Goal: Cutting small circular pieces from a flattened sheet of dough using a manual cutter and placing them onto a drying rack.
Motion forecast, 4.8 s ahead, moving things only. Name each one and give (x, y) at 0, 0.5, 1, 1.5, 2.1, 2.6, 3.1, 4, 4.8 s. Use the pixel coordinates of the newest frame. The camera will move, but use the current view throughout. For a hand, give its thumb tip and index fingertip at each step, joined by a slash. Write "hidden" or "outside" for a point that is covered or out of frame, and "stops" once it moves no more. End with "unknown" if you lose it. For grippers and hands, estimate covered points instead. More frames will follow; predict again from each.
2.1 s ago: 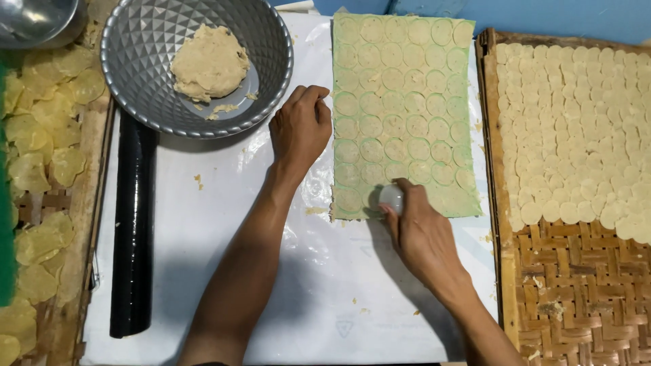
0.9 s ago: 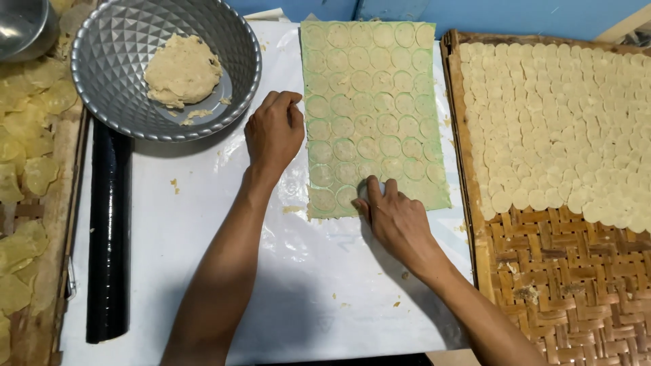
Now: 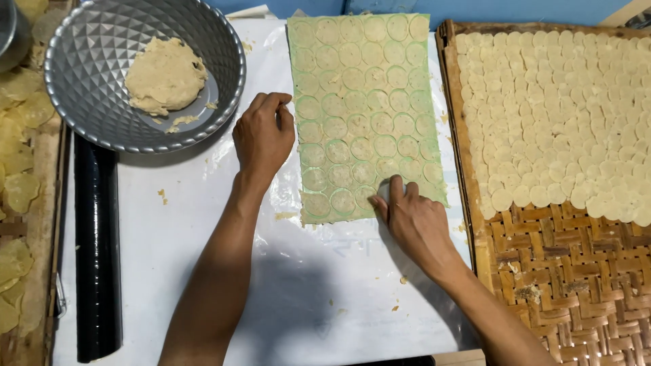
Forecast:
small white round cutter: (386, 190) (388, 190) (412, 185) (407, 182) (436, 184) (426, 189) hidden hidden hidden
green sheet with flattened dough: (364, 117) (364, 117) (364, 117) (364, 117) (364, 117) (364, 117) (364, 117) (341, 157) (362, 141)
left hand: (280, 110)/(289, 102) (278, 108)/(286, 101) (278, 106)/(287, 98) (278, 106)/(287, 98) (277, 103)/(286, 95) (278, 103)/(287, 95) (290, 50)/(291, 50) (255, 127)/(271, 143) (284, 129)/(283, 124)
right hand: (375, 198)/(395, 185) (380, 196)/(392, 185) (405, 196)/(414, 178) (400, 190)/(412, 175) (429, 192)/(438, 176) (417, 198)/(433, 185) (422, 205)/(438, 196) (423, 215)/(438, 207) (426, 205)/(443, 207)

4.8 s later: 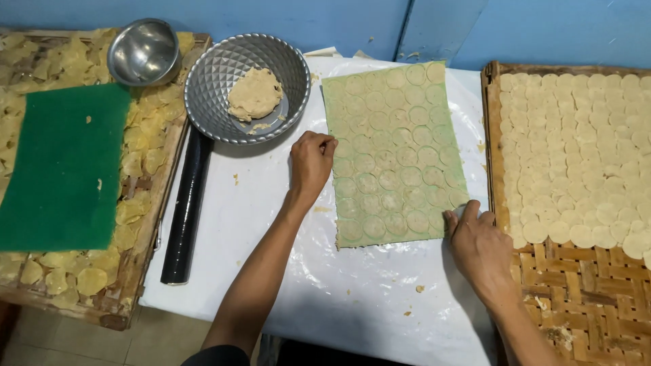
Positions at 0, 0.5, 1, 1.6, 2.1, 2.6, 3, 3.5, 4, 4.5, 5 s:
small white round cutter: hidden hidden hidden hidden hidden hidden hidden hidden (480, 215) (480, 135) (469, 130)
dough trimming scrap: hidden (341, 143) hidden hidden (339, 205) (338, 228) (341, 248) (265, 112) (280, 126) stops
left hand: (332, 143)/(332, 139) (332, 141)/(329, 137) (331, 165)/(332, 163) (337, 180)/(338, 181) (334, 204)/(334, 204) (336, 228)/(335, 234) (336, 248)/(333, 251) (259, 112)/(257, 115) (244, 104)/(245, 103) (329, 126)/(325, 131) (325, 136)/(329, 123)
right hand: (449, 212)/(469, 218) (450, 212)/(471, 217) (448, 214)/(471, 218) (449, 213)/(470, 220) (447, 212)/(470, 219) (448, 213)/(473, 221) (448, 212)/(472, 220) (446, 213)/(469, 220) (457, 207)/(479, 221) (457, 138)/(475, 120) (450, 132)/(468, 110)

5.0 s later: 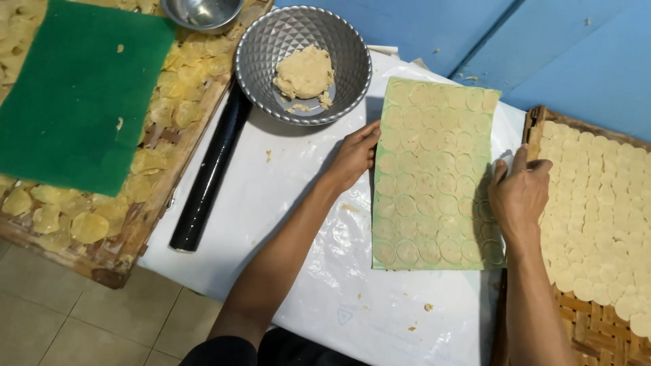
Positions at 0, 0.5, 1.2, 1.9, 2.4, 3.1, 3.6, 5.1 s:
small white round cutter: (506, 163) (508, 186) stops
green sheet with flattened dough: (437, 175) (442, 187) (448, 185) (452, 197) (441, 193) (526, 334) (576, 357) outside
round dough disc: hidden (393, 167) (402, 163) (445, 176) (578, 318) outside outside outside
round dough disc: hidden hidden hidden hidden hidden (622, 335) outside outside
round dough disc: hidden hidden hidden hidden hidden (626, 312) outside outside
round dough disc: hidden hidden hidden hidden hidden (622, 275) outside outside
round dough disc: hidden hidden hidden hidden hidden (599, 293) outside outside
left hand: (380, 131)/(383, 120) (381, 146)/(388, 132) (387, 142)/(395, 127) (399, 183)/(409, 155) (383, 174)/(367, 171) (481, 285)/(476, 273) (554, 316)/(503, 285) (546, 354)/(557, 348)
right hand: (504, 161)/(525, 145) (406, 161)/(401, 148) (403, 172)/(407, 164) (448, 179)/(449, 174) (561, 318)/(561, 310) outside outside outside

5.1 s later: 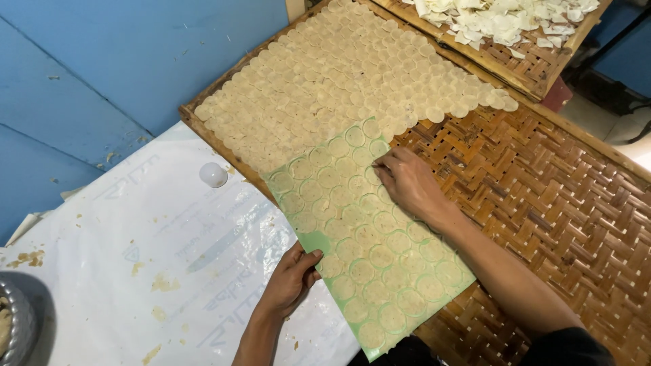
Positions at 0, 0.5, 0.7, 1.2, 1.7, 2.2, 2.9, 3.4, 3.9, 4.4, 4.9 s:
round dough disc: (373, 175) (375, 171) (377, 168) (425, 135) (446, 114) (444, 114) (444, 114) (444, 114) hidden hidden hidden
round dough disc: (378, 148) (378, 146) (379, 144) (378, 144) (377, 144) (377, 145) (377, 142) (405, 136) (437, 122) (431, 126) (430, 119)
right hand: (375, 170)/(377, 167) (374, 170)/(378, 173) (375, 171)/(376, 162) (426, 136)/(426, 132) (450, 108)/(452, 108) (396, 138)/(393, 131) (378, 143)/(381, 134) (408, 131)/(409, 128) (444, 117)/(445, 115) (436, 117)/(439, 114) (437, 112)/(441, 108)

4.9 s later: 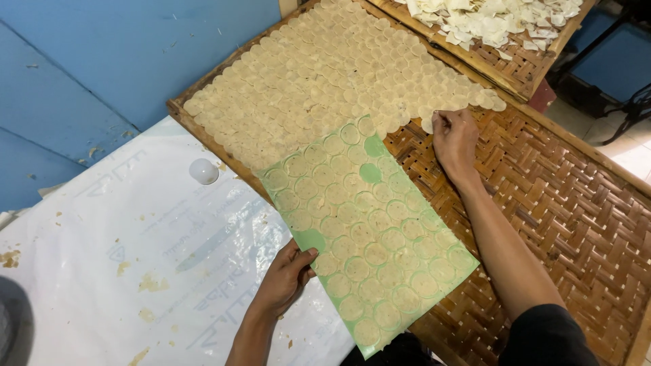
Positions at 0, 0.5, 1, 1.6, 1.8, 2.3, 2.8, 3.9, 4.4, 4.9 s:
round dough disc: (350, 134) (349, 134) (352, 135) (378, 135) (408, 151) (402, 124) (405, 124) (415, 122) (414, 122) hidden
right hand: (435, 117)/(439, 113) (356, 145)/(359, 132) (355, 139)/(359, 136) (385, 137)/(386, 131) (412, 149)/(414, 146) (410, 123)/(410, 119) (412, 123)/(415, 120) (422, 117)/(425, 112) (421, 115)/(425, 112) (375, 129)/(374, 117)

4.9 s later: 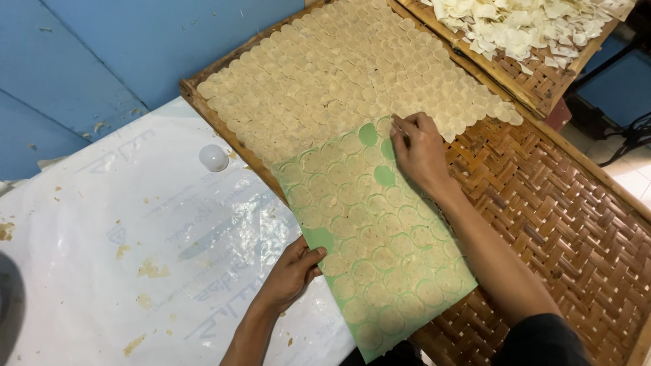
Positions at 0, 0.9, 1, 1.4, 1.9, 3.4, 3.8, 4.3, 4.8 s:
green sheet with flattened dough: (374, 234) (368, 237) (370, 237) (368, 247) (373, 239) (378, 241) stops
round dough disc: (384, 127) (380, 128) (381, 128) (385, 133) (429, 151) hidden hidden hidden hidden
round dough disc: (373, 156) (371, 157) (373, 158) (372, 165) (371, 161) (380, 159) (378, 159) (380, 159) (410, 152)
right hand: (393, 131)/(393, 118) (386, 131)/(387, 121) (385, 131)/(388, 126) (389, 133)/(393, 128) (435, 148)/(436, 146) (384, 163)/(381, 148) (378, 159)/(382, 155) (382, 164)/(382, 157) (417, 149)/(415, 143)

